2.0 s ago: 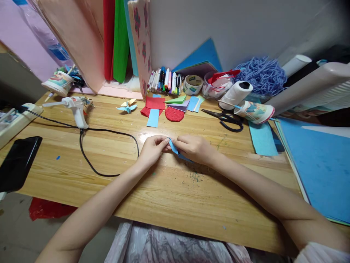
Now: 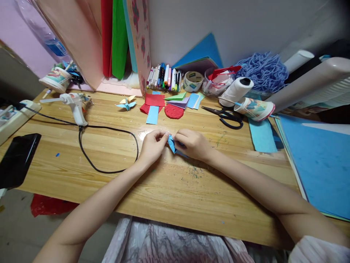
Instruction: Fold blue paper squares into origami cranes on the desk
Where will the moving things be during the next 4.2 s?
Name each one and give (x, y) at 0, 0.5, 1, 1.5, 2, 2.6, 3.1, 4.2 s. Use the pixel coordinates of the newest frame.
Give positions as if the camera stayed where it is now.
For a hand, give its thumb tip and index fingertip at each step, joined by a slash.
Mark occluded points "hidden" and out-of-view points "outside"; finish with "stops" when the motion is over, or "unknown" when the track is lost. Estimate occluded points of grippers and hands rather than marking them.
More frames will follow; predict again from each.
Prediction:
partly folded blue origami paper: (172, 145) (172, 146) (172, 145) (172, 143) (173, 148) (177, 153) (179, 152) (181, 152)
left hand: (171, 133)/(171, 138) (172, 134)/(169, 140) (171, 134)/(170, 137) (166, 137)/(166, 143) (173, 138)/(175, 139) (176, 144)/(176, 145) (178, 143)/(178, 150) (184, 148)/(178, 151)
right hand: (175, 141)/(176, 143) (176, 141)/(173, 142) (176, 140)/(172, 139) (175, 143)/(173, 136) (177, 142)/(176, 138) (177, 143)/(177, 139) (179, 143)/(181, 142) (180, 142)/(177, 140)

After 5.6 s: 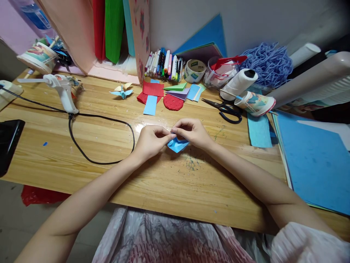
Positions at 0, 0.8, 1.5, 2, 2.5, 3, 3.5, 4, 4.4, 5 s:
partly folded blue origami paper: (177, 145) (178, 142) (180, 135) (183, 133) (178, 133) (176, 131) (171, 118) (171, 118) (170, 123) (168, 134)
left hand: (176, 136)/(174, 139) (178, 134)/(176, 136) (177, 128)/(174, 130) (177, 135)/(176, 137) (176, 134)/(174, 127) (174, 132)/(170, 136) (170, 127)/(167, 124) (170, 126)/(167, 125) (169, 127)/(171, 128) (170, 123)/(163, 135)
right hand: (171, 131)/(173, 133) (173, 130)/(176, 130) (177, 123)/(181, 124) (179, 125)/(181, 126) (178, 132)/(176, 129) (174, 135)/(172, 134) (173, 129)/(172, 107) (176, 125)/(170, 122) (172, 127)/(172, 124) (170, 132)/(175, 145)

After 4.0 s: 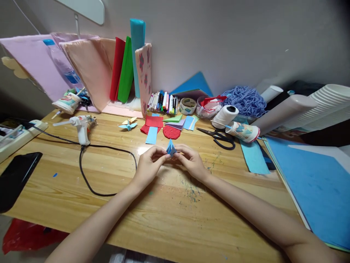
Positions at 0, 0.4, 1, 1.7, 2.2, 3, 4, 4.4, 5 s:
partly folded blue origami paper: (171, 149) (170, 153) (169, 164) (167, 158) (166, 157) (166, 160) (176, 155) (170, 157) (170, 158)
left hand: (170, 156)/(167, 155) (169, 156)/(171, 157) (169, 154)/(164, 165) (168, 155)/(169, 164) (169, 158)/(170, 165) (174, 162)/(169, 167) (181, 165)/(183, 156) (175, 158)/(176, 161) (177, 162)/(179, 163)
right hand: (175, 155)/(170, 152) (172, 157)/(171, 153) (170, 161)/(175, 174) (172, 162)/(168, 157) (170, 161)/(170, 160) (175, 163)/(170, 161) (176, 161)/(181, 166) (174, 160)/(173, 149) (179, 162)/(173, 164)

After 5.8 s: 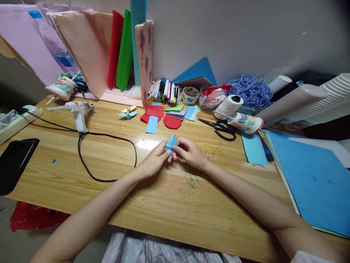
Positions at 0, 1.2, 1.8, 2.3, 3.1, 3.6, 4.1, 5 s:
partly folded blue origami paper: (172, 144) (175, 149) (175, 149) (168, 148) (168, 151) (169, 149) (170, 151) (168, 147)
left hand: (175, 150)/(177, 148) (174, 146)/(171, 158) (174, 145)/(167, 157) (176, 147)/(172, 150) (175, 149)/(172, 154) (176, 147)/(173, 152) (173, 150)/(171, 157) (175, 147)/(173, 149)
right hand: (172, 148)/(176, 152) (175, 144)/(178, 153) (178, 142)/(181, 152) (174, 145)/(172, 147) (174, 151)/(172, 151) (176, 151)/(172, 150) (172, 149)/(173, 150) (174, 153)/(171, 152)

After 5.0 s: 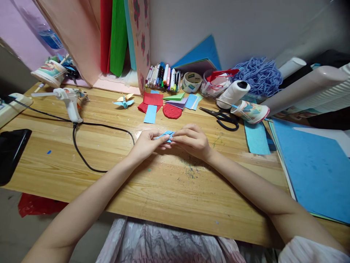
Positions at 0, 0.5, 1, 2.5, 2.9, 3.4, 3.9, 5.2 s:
partly folded blue origami paper: (167, 137) (166, 137) (168, 134) (171, 132) (171, 135) (173, 135) (177, 135) (167, 135)
right hand: (173, 143)/(170, 142) (175, 143)/(171, 144) (176, 134)/(176, 135) (173, 133)/(174, 135) (172, 135)/(174, 136) (171, 138)/(172, 133) (174, 140)/(175, 124) (175, 145)/(169, 144)

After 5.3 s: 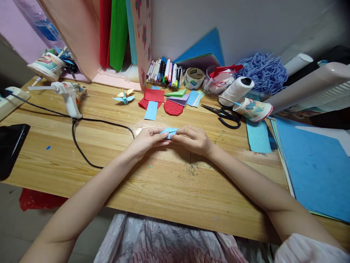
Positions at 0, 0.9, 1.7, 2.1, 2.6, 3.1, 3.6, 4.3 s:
left hand: (172, 135)/(174, 133) (177, 134)/(175, 130) (176, 135)/(173, 129) (176, 135)/(172, 125) (174, 132)/(169, 127) (171, 134)/(173, 127) (168, 132)/(173, 132) (177, 136)/(172, 142)
right hand: (176, 141)/(170, 140) (176, 132)/(174, 133) (170, 135)/(174, 127) (171, 135)/(175, 124) (172, 133)/(178, 126) (172, 133)/(170, 127) (173, 132)/(171, 129) (177, 137)/(174, 138)

